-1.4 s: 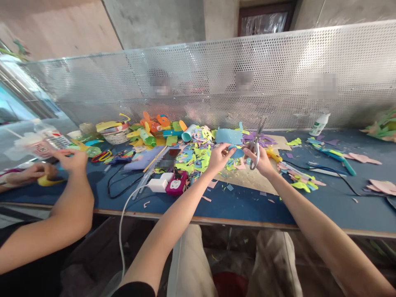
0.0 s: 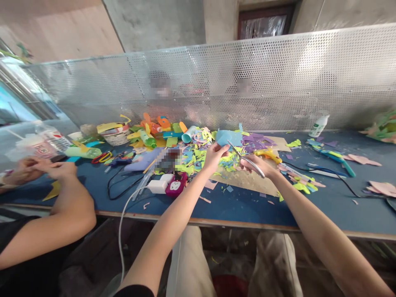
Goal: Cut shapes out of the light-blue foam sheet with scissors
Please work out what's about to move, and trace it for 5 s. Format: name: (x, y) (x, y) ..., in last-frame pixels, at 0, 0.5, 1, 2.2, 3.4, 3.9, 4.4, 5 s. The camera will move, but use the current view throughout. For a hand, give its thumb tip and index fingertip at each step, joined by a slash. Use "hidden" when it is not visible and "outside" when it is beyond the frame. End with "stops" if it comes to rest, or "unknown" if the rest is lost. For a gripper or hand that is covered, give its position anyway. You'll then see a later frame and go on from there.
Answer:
silver metal scissors: (245, 158) (244, 158) (243, 158) (255, 145) (257, 145) (255, 145) (249, 150) (252, 148)
small light-blue foam piece: (223, 142) (226, 143) (226, 144) (234, 148) (229, 145) (234, 150) stops
left hand: (229, 146)/(227, 147) (231, 148)/(230, 151) (232, 149)/(232, 151) (237, 155)/(235, 157) (231, 149)/(232, 148) (236, 153)/(235, 152) (238, 156)/(237, 156) (235, 151)/(234, 154)
right hand: (240, 162)/(245, 169) (241, 161)/(241, 169) (237, 162)/(243, 169) (241, 153)/(244, 155) (245, 151)/(248, 154) (242, 153)/(245, 153) (239, 158)/(245, 156) (240, 156)/(247, 155)

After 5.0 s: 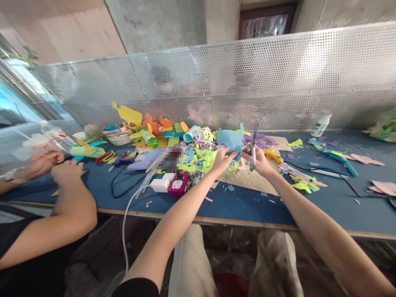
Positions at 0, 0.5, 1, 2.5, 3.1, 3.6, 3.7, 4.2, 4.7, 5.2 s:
silver metal scissors: (254, 147) (255, 151) (245, 155) (244, 160) (243, 159) (244, 158) (244, 158) (252, 151) (252, 149) (254, 145)
small light-blue foam piece: (235, 152) (221, 142) (224, 142) (226, 143) (227, 145) (228, 145) (228, 145) (223, 140) (238, 150) (240, 149)
left hand: (236, 150)/(236, 153) (228, 144)/(225, 142) (226, 142)/(226, 144) (226, 144)/(225, 150) (229, 146)/(229, 152) (229, 147)/(228, 154) (229, 147)/(227, 153) (225, 142)/(225, 148) (239, 155)/(233, 158) (238, 154)/(235, 157)
right hand: (242, 155)/(248, 155) (247, 150)/(251, 153) (242, 158)/(250, 160) (236, 162)/(244, 167) (237, 163)/(245, 169) (237, 163)/(248, 169) (237, 163)/(247, 169) (244, 151)/(247, 156) (243, 153)/(248, 150) (244, 152)/(249, 149)

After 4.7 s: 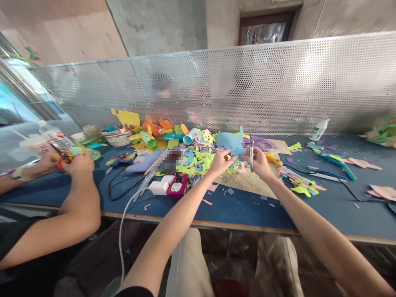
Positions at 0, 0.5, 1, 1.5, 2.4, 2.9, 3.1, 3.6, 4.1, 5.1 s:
silver metal scissors: (251, 152) (254, 148) (247, 154) (252, 152) (250, 152) (250, 154) (248, 159) (244, 160) (245, 160) (254, 149)
left hand: (239, 158)/(233, 161) (238, 157)/(235, 160) (234, 153)/(234, 154) (234, 153)/(233, 154) (240, 161)/(238, 160) (238, 155)/(236, 157) (231, 149)/(230, 149) (232, 150)/(232, 152) (234, 152)/(233, 157) (235, 153)/(234, 155)
right hand: (243, 156)/(247, 153) (244, 155)/(249, 152) (241, 160)/(244, 156) (244, 155)/(246, 153) (242, 156)/(244, 155) (244, 154)/(245, 159) (240, 160)/(246, 163) (238, 166)/(243, 169) (239, 165)/(244, 168) (245, 155)/(244, 155)

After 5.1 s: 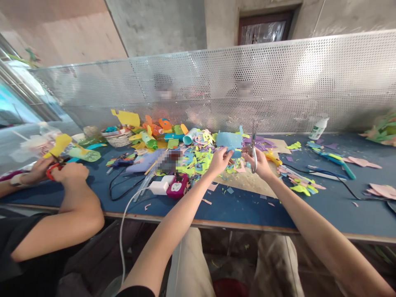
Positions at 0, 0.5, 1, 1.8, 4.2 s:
silver metal scissors: (254, 148) (256, 146) (248, 161) hidden hidden
small light-blue foam piece: (236, 153) (232, 151) (225, 145) (228, 147) (223, 149)
right hand: (244, 154)/(244, 155) (244, 154)/(245, 153) (241, 164)/(246, 167) unknown

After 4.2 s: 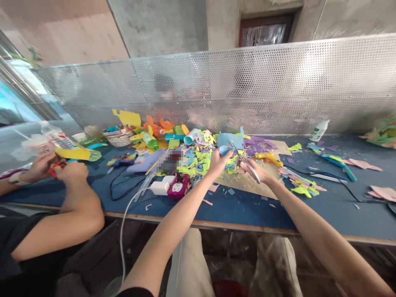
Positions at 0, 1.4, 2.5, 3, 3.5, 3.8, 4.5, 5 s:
silver metal scissors: hidden (246, 161) (246, 160) (245, 160) (247, 161) (247, 161) (253, 151) (254, 151)
small light-blue foam piece: (225, 150) (224, 151) (225, 152) (226, 153) (230, 159) (231, 159) (233, 157) (236, 156)
left hand: (235, 152)/(234, 151) (234, 152)/(234, 153) (234, 153)/(233, 158) (233, 151)/(232, 151) (236, 154)/(235, 155) (236, 155)/(236, 157) (241, 161)/(234, 155) (239, 162)/(235, 155)

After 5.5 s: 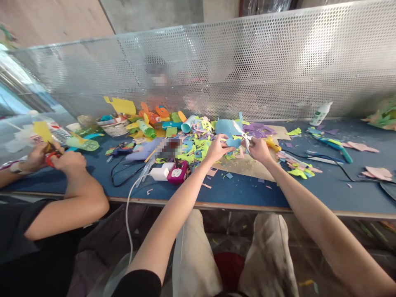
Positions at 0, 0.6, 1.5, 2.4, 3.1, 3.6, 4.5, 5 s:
silver metal scissors: (254, 134) (257, 131) (275, 135) (267, 133) (243, 142) (246, 141) (254, 137) (252, 137)
small light-blue foam piece: (233, 142) (244, 136) (259, 126) (219, 128) (226, 135) (227, 138) hidden hidden
large light-blue foam sheet: (228, 127) (228, 127) (229, 123) (239, 137) (237, 147) (238, 148) (238, 140) (235, 139)
left hand: (236, 149)/(229, 140) (235, 147)/(237, 145) (236, 136)/(231, 129) (222, 131)/(224, 125) (227, 138)/(230, 132) (226, 137)/(231, 135) (219, 132)/(216, 126) (214, 132)/(214, 131)

